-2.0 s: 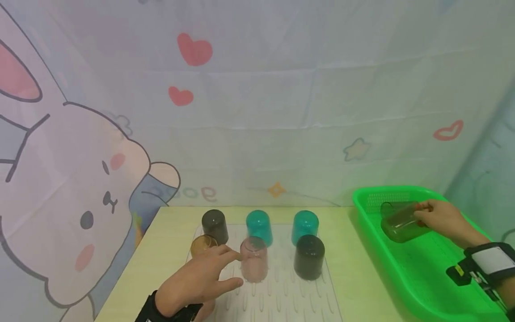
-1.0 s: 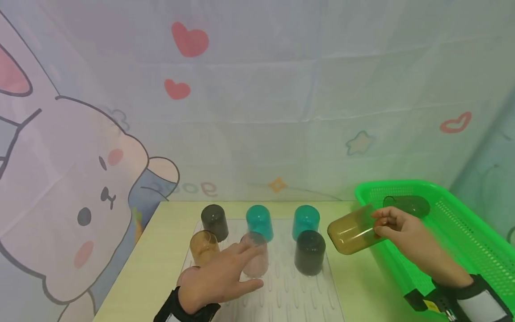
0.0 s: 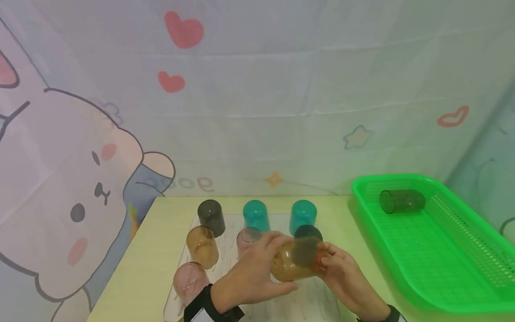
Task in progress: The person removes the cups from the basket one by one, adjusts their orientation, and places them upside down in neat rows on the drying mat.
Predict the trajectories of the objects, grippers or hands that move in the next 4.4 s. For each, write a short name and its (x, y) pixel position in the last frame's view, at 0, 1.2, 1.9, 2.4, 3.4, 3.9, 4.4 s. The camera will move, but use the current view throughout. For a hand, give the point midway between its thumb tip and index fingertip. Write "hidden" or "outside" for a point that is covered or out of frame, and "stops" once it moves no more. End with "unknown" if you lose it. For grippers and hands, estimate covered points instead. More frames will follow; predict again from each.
amber translucent plastic cup: (296, 259) (255, 281) (253, 285) stops
left hand: (300, 254) (269, 272) (264, 272) (268, 272) (258, 255) (252, 251) (250, 252)
right hand: (321, 246) (349, 220) (347, 222) (347, 222) (362, 218) (385, 204) unknown

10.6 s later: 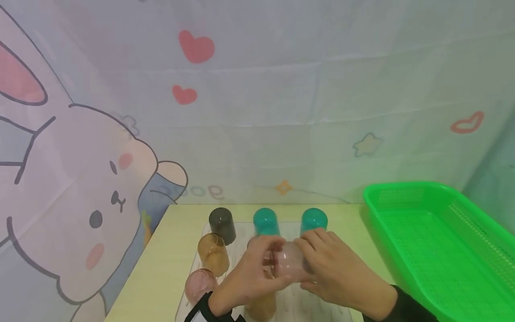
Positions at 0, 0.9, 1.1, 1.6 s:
pale pink translucent plastic cup: (293, 260) (304, 263) (314, 264) (322, 285)
left hand: (293, 250) (288, 249) (277, 248) (269, 250)
right hand: (302, 258) (312, 258) (318, 260) (323, 273)

